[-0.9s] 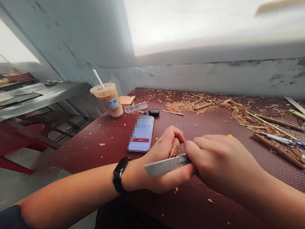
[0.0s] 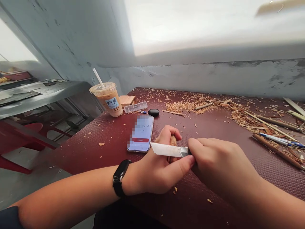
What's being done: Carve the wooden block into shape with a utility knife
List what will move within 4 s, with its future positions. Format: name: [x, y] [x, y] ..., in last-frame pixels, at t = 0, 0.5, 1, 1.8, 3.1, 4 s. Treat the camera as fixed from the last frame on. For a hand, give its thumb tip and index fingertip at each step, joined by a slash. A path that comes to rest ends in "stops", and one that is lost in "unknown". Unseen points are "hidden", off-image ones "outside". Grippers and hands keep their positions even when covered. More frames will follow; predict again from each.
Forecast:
utility knife with a wide silver blade: [177, 151] [178, 161] [178, 159] [177, 166] [175, 169] [174, 166]
small rounded wooden block: [173, 142] [173, 148] [173, 147] [174, 151] [172, 152] [170, 149]
left hand: [194, 160]/[184, 145] [197, 173]/[185, 144] [191, 169]/[179, 144] [195, 178]/[180, 149] [195, 181]/[179, 147] [193, 179]/[177, 144]
right hand: [200, 151]/[198, 161] [200, 152]/[202, 163] [192, 158]/[202, 165] [196, 160]/[202, 171] [200, 163]/[199, 172] [196, 159]/[199, 170]

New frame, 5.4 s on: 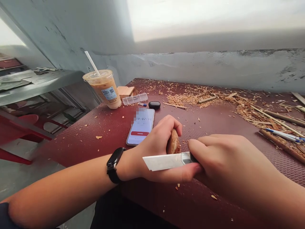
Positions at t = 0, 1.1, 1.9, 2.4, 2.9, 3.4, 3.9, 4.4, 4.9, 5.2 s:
utility knife with a wide silver blade: [177, 160] [177, 160] [177, 154] [179, 159] [180, 162] [181, 147] [178, 163] [177, 156] [179, 165] [179, 161]
left hand: [199, 175]/[181, 139] [197, 175]/[182, 139] [195, 167]/[183, 140] [200, 176]/[185, 142] [201, 174]/[186, 146] [198, 159]/[178, 140] [197, 179]/[185, 146] [197, 179]/[180, 139] [200, 181]/[189, 144] [198, 177]/[186, 142]
right hand: [196, 157]/[206, 166] [196, 156]/[204, 164] [199, 152]/[207, 163] [203, 156]/[208, 166] [208, 159]/[212, 169] [200, 152]/[212, 163] [202, 161]/[204, 169] [188, 155]/[202, 163] [204, 156]/[202, 167] [200, 157]/[207, 167]

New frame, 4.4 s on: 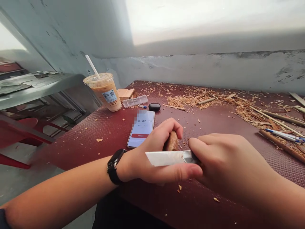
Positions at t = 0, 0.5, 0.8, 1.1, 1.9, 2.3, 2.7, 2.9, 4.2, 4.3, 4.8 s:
utility knife with a wide silver blade: [179, 158] [180, 167] [180, 162] [182, 155] [184, 160] [182, 164] [183, 153] [182, 163] [186, 152] [185, 162] [192, 172]
small rounded wooden block: [172, 143] [178, 150] [177, 148] [177, 144] [183, 146] [181, 149] [182, 142] [183, 146] [182, 141] [185, 147] [185, 154]
left hand: [199, 180]/[181, 141] [202, 183]/[190, 145] [200, 179]/[188, 144] [201, 173]/[186, 145] [205, 177]/[199, 126] [204, 180]/[200, 144] [207, 166]/[196, 142] [210, 180]/[198, 139] [215, 167]/[197, 141] [223, 184]/[202, 143] [225, 202]/[195, 144]
right hand: [189, 157]/[204, 165] [206, 158]/[204, 169] [201, 158]/[209, 168] [193, 157]/[208, 167] [205, 155]/[210, 165] [205, 160]/[210, 169] [200, 157]/[205, 167] [203, 162]/[206, 170] [210, 162]/[212, 173] [209, 166]/[206, 175] [202, 174]/[217, 178]

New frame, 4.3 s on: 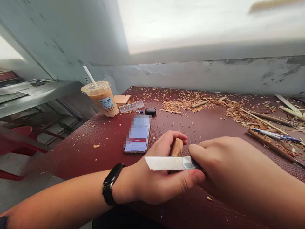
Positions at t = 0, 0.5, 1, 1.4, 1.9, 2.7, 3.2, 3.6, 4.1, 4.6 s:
utility knife with a wide silver blade: [178, 163] [185, 173] [185, 163] [184, 170] [182, 169] [181, 174] [179, 162] [178, 174] [178, 160] [175, 167]
small rounded wooden block: [176, 149] [177, 155] [175, 151] [173, 154] [170, 154] [171, 157] [167, 149] [169, 155] [166, 148] [165, 149]
left hand: [208, 181]/[192, 144] [210, 197]/[186, 146] [198, 172]/[177, 142] [199, 183]/[176, 148] [192, 175]/[175, 149] [195, 188]/[177, 150] [186, 170]/[173, 150] [196, 195]/[173, 147] [184, 167]/[172, 149] [191, 182]/[170, 143]
right hand: [200, 166]/[197, 174] [194, 174]/[207, 177] [188, 164]/[202, 165] [188, 172]/[205, 173] [195, 167]/[205, 176] [192, 171]/[201, 175] [186, 165]/[199, 172] [184, 173]/[198, 176] [186, 165]/[198, 171] [181, 164]/[197, 171]

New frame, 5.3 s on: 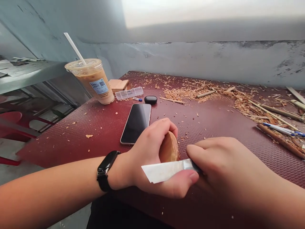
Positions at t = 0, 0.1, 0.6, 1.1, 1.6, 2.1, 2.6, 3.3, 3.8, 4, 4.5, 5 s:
utility knife with a wide silver blade: [179, 167] [178, 166] [176, 158] [175, 166] [177, 171] [176, 162] [178, 167] [176, 164] [174, 178] [173, 176] [172, 178] [172, 166]
left hand: [195, 180]/[174, 143] [194, 179]/[174, 143] [187, 166]/[172, 143] [206, 204]/[172, 140] [206, 197]/[178, 141] [197, 175]/[173, 144] [223, 199]/[201, 143] [202, 175]/[188, 144] [205, 214]/[187, 143] [197, 211]/[185, 137] [193, 201]/[182, 141] [196, 187]/[184, 138]
right hand: [192, 163]/[206, 172] [192, 163]/[207, 173] [192, 157]/[203, 173] [186, 160]/[202, 175] [200, 167]/[203, 179] [185, 161]/[202, 173] [198, 167]/[205, 175] [190, 163]/[204, 176] [195, 176]/[200, 186] [200, 174]/[203, 184] [195, 176]/[199, 186] [195, 166]/[201, 179]

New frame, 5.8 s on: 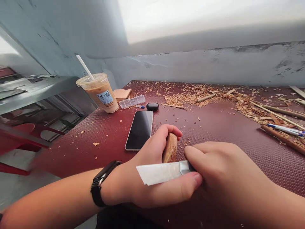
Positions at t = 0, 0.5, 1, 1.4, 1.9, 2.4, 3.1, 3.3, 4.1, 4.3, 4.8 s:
utility knife with a wide silver blade: [175, 169] [174, 157] [177, 181] [175, 176] [178, 159] [178, 181] [178, 161] [176, 165] [179, 166] [179, 170] [179, 167]
small rounded wooden block: [171, 149] [169, 144] [174, 157] [171, 155] [169, 144] [174, 159] [167, 147] [169, 149] [169, 148] [172, 152] [172, 150]
left hand: [203, 186]/[183, 142] [192, 169]/[179, 144] [202, 193]/[184, 147] [199, 187]/[181, 152] [198, 169]/[180, 148] [204, 191]/[186, 156] [198, 170]/[177, 147] [201, 172]/[180, 149] [204, 177]/[180, 142] [206, 179]/[184, 146] [206, 177]/[182, 150]
right hand: [194, 166]/[201, 177] [185, 159]/[193, 167] [196, 172]/[196, 180] [191, 168]/[196, 177] [186, 164]/[196, 175] [194, 169]/[199, 178] [194, 166]/[199, 179] [191, 166]/[196, 177] [197, 170]/[203, 184] [193, 169]/[199, 179] [203, 164]/[202, 175]

